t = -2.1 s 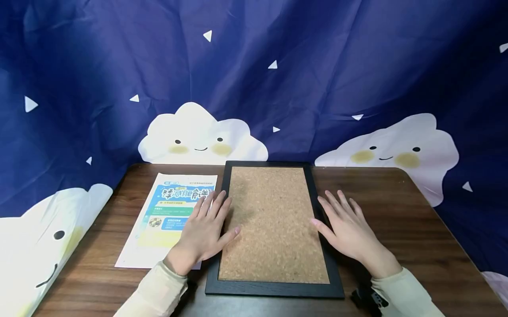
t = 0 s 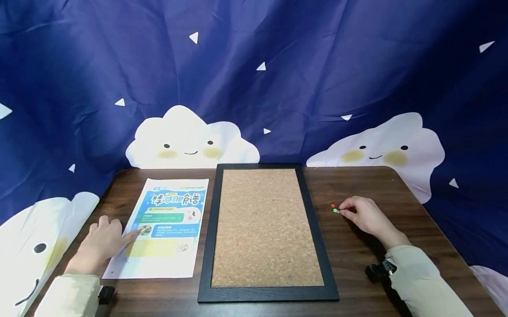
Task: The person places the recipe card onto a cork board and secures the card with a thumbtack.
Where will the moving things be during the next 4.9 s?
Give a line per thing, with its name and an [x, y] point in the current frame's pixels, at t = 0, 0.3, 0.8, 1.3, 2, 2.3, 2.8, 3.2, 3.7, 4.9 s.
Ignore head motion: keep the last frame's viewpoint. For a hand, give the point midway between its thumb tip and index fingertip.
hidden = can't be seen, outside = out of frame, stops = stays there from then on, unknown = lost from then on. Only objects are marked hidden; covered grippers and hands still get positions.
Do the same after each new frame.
colorful printed recipe card: [163, 225] [163, 225] [163, 225] [163, 225] [164, 225] [170, 227] [169, 229] [169, 228] [158, 224] [208, 216]
left hand: [132, 232] [135, 228] [137, 228] [140, 225] [142, 220] [138, 221] [140, 223] [138, 220] [126, 218] [179, 212]
right hand: [345, 213] [348, 211] [348, 210] [348, 213] [348, 214] [347, 215] [345, 215] [346, 214] [346, 211] [337, 206]

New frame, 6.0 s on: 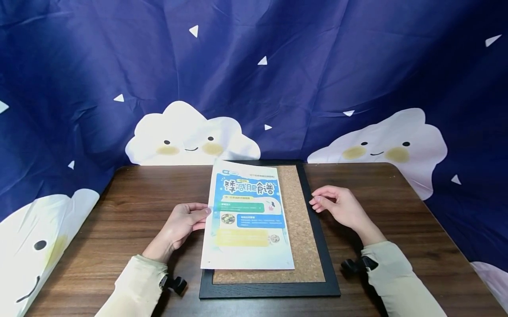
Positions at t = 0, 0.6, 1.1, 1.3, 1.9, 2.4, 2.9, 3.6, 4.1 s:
colorful printed recipe card: [246, 213] [258, 212] [263, 215] stops
left hand: [217, 210] [229, 208] [234, 208] [233, 209] [231, 212] [234, 209] [240, 214] stops
right hand: [320, 197] [314, 194] [309, 191] [307, 190] [299, 188] [288, 184] [279, 183] [264, 184] [254, 179]

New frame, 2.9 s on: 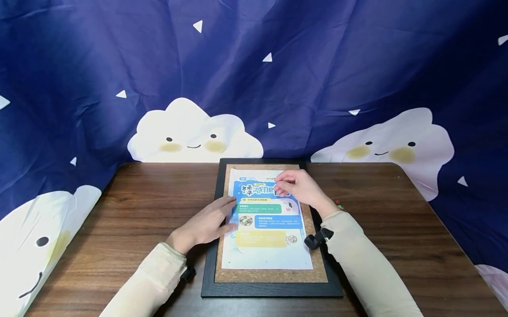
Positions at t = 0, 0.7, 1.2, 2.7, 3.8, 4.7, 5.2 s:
right hand: [282, 182] [267, 183] [257, 178] [238, 172] [239, 174] [241, 175] [244, 179]

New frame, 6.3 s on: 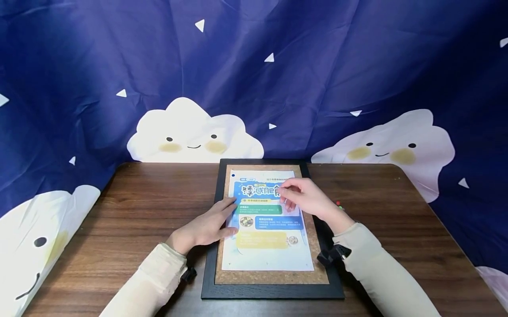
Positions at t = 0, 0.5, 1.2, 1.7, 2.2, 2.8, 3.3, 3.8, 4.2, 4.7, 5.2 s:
right hand: [284, 192] [305, 197] [333, 199] [345, 202] [346, 207] [344, 205] [336, 194] [330, 189] [320, 185] [308, 179] [297, 175]

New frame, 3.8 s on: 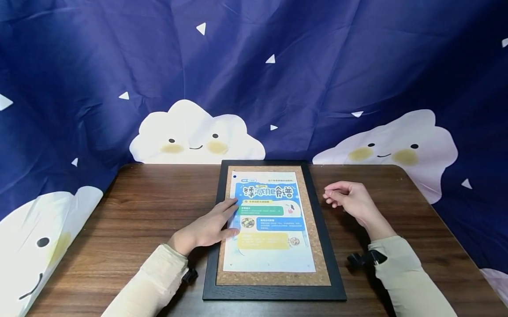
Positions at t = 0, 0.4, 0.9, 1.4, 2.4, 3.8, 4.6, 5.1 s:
right hand: [332, 190] [321, 186] [309, 180] [299, 176] stops

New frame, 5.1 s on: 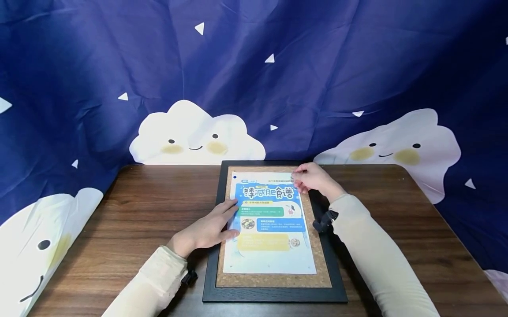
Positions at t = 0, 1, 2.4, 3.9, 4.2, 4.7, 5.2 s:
red thumbtack: hidden hidden hidden [293, 217] [283, 227] [264, 244] hidden
right hand: [299, 176] [339, 195] [339, 205] [299, 222] [288, 229] [270, 247] [250, 262]

